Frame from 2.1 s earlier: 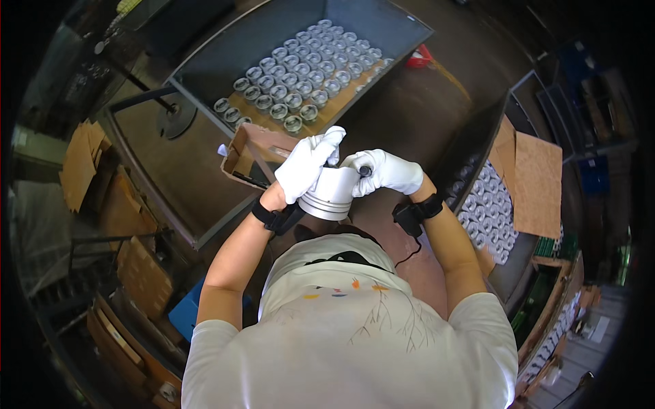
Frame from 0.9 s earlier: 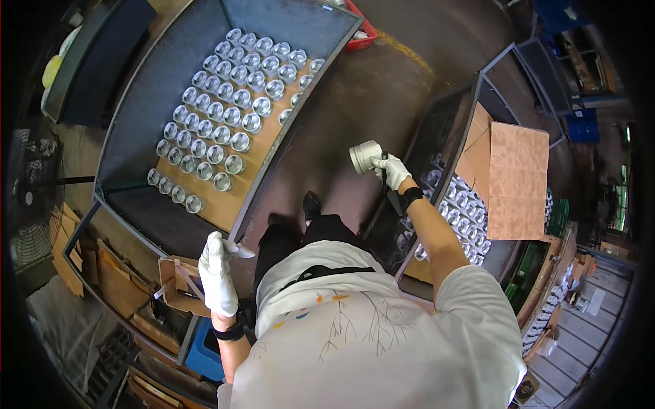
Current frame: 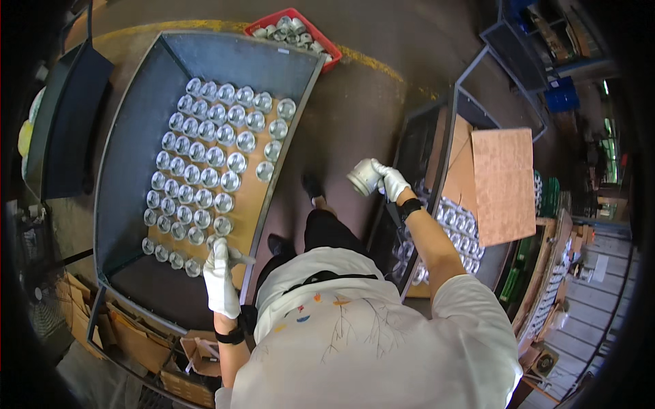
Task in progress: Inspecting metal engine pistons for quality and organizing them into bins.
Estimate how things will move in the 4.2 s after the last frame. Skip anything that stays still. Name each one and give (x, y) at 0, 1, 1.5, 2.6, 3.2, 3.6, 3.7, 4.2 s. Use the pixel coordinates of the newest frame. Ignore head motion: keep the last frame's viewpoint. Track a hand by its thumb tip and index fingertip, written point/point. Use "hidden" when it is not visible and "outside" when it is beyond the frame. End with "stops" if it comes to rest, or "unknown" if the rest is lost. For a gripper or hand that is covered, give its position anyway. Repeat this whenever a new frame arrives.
silver metal piston: (363, 177) (348, 41) hidden hidden hidden hidden hidden hidden
black marker pen: hidden hidden hidden (256, 190) (253, 339) (227, 348) (217, 353) (211, 341)
black marker cap: hidden hidden hidden (249, 272) (262, 370) hidden hidden hidden
left hand: (221, 244)/(235, 250) (256, 190)/(259, 191) (242, 170)/(256, 179) (259, 265)/(258, 259) (268, 364)/(269, 352) (237, 361)/(240, 356) (230, 363)/(235, 365) (228, 309)/(215, 306)
right hand: (374, 160)/(374, 173) (329, 41)/(325, 46) (341, 81)/(345, 87) (229, 179)/(235, 193) (228, 360)/(243, 358) (215, 356)/(221, 345) (213, 342)/(215, 328) (227, 241)/(231, 236)

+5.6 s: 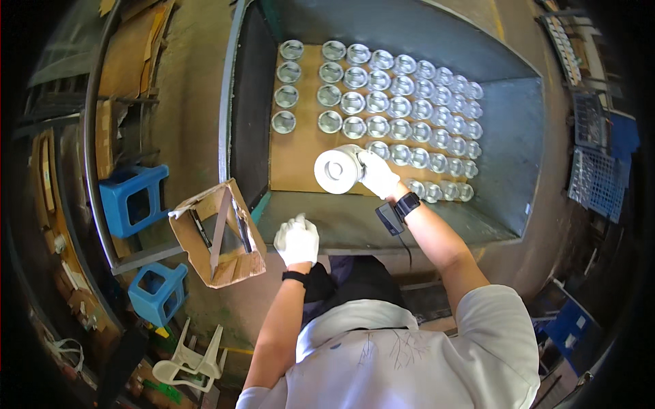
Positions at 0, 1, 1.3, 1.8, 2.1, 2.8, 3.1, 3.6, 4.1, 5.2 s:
silver metal piston: (339, 169) (403, 309) (425, 330) (444, 341) (449, 352) (454, 366) (452, 367) (422, 375) (410, 379) (336, 373)
left hand: (304, 222)/(302, 219) (399, 315)/(420, 315) (419, 335)/(425, 353) (443, 344)/(426, 368) (456, 349)/(440, 365) (465, 364)/(461, 356) (467, 361)/(451, 368) (440, 372)/(429, 372) (427, 374)/(407, 380) (374, 344)/(376, 343)
right hand: (357, 160)/(349, 155) (439, 308)/(431, 288) (459, 318)/(449, 305) (457, 329)/(455, 318) (471, 353)/(473, 339) (462, 372)/(461, 363) (441, 375)/(445, 372) (430, 380)/(422, 373) (393, 398)/(390, 389) (331, 372)/(331, 370)

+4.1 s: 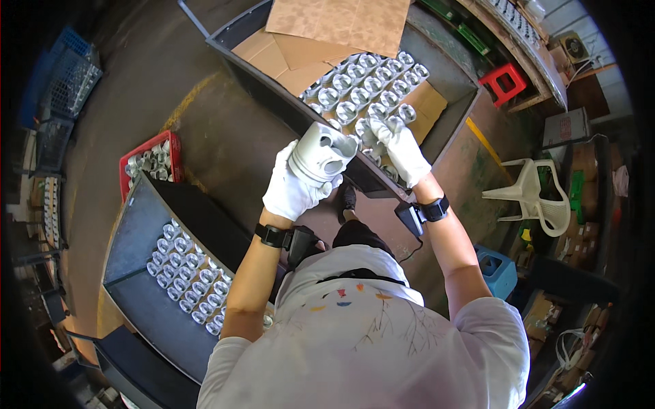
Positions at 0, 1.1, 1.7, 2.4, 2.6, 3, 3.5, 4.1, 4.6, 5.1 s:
silver metal piston: (322, 154) (424, 104) (413, 113) (413, 105) (413, 105) (413, 105) hidden hidden hidden hidden
silver metal piston: (261, 308) (261, 308) (261, 308) (261, 308) (261, 308) (261, 308) (261, 308) (261, 308) (262, 295) (274, 290)
left hand: (295, 141)/(330, 143) (352, 141)/(349, 138) (344, 149)/(346, 141) (347, 145)/(348, 139) (350, 140)/(350, 134) (278, 220)/(263, 213) (283, 312)/(287, 312) (295, 319)/(301, 319) (300, 315)/(301, 315) (304, 315)/(303, 317)
right hand: (372, 124)/(365, 133) (429, 108)/(427, 109) (415, 117)/(414, 119) (417, 115)/(417, 123) (405, 125)/(406, 129) (368, 142)/(369, 140) (249, 249)/(247, 241) (230, 312)/(227, 306) (270, 288)/(269, 286) (276, 285)/(276, 283)

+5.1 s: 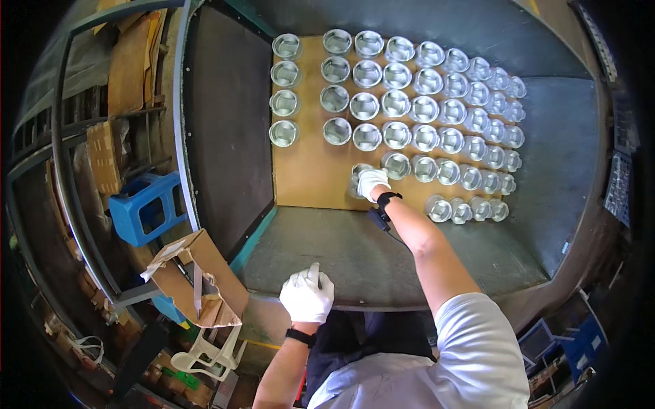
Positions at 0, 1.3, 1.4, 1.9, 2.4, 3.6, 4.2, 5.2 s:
silver metal piston: (361, 179) (384, 330) (386, 337) (428, 377) (412, 388) outside outside outside
left hand: (320, 275)/(317, 267) (369, 362)/(408, 346) (361, 371)/(408, 356) (392, 408)/outside outside outside outside outside
right hand: (363, 182)/(363, 179) (433, 342)/(422, 320) (441, 350)/(431, 328) (458, 379)/(457, 358) (446, 393)/(446, 377) outside outside outside

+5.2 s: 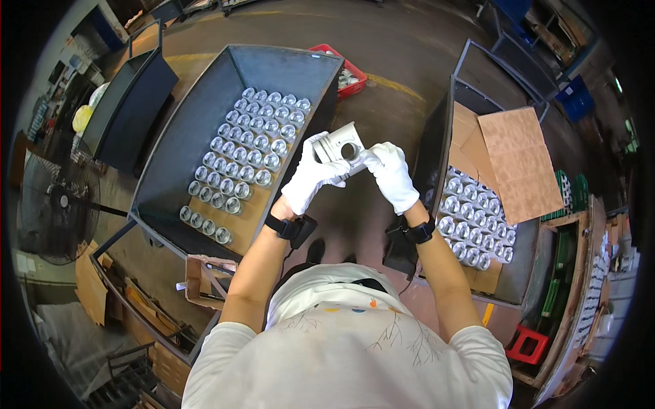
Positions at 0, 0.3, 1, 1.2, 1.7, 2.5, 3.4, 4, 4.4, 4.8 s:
silver metal piston: (341, 150) (334, 160) (335, 174) (343, 174) (364, 163) (397, 161) (307, 154) (294, 172) (290, 187) (249, 234)
left hand: (340, 166)/(329, 136) (331, 172)/(326, 145) (318, 155)/(345, 158) (328, 155)/(355, 160) (358, 178)/(356, 148) (394, 184)/(385, 140) (327, 172)/(292, 152) (311, 185)/(288, 176) (303, 198)/(291, 183) (251, 245)/(248, 231)
right hand: (364, 158)/(366, 157) (353, 164)/(357, 164) (349, 178)/(348, 174) (350, 166)/(349, 168) (378, 158)/(370, 160) (413, 173)/(408, 165) (314, 143)/(314, 142) (292, 159)/(294, 159) (284, 174)/(292, 170) (244, 216)/(251, 219)

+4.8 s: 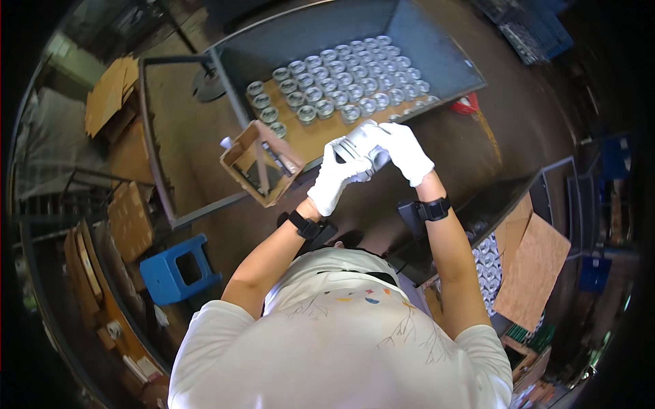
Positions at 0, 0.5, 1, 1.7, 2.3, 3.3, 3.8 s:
silver metal piston: (361, 149) (242, 196) (198, 201) (208, 197) (207, 195) (214, 186) (228, 147)
left hand: (363, 160)/(361, 146) (239, 216)/(233, 184) (190, 220)/(195, 194) (197, 214)/(203, 189) (197, 212)/(201, 186) (208, 204)/(205, 179) (238, 164)/(215, 145)
right hand: (373, 131)/(370, 139) (287, 158)/(293, 158) (290, 160)/(292, 161) (289, 166)/(290, 165) (289, 167)/(294, 162) (296, 166)/(298, 164) (259, 164)/(260, 149)

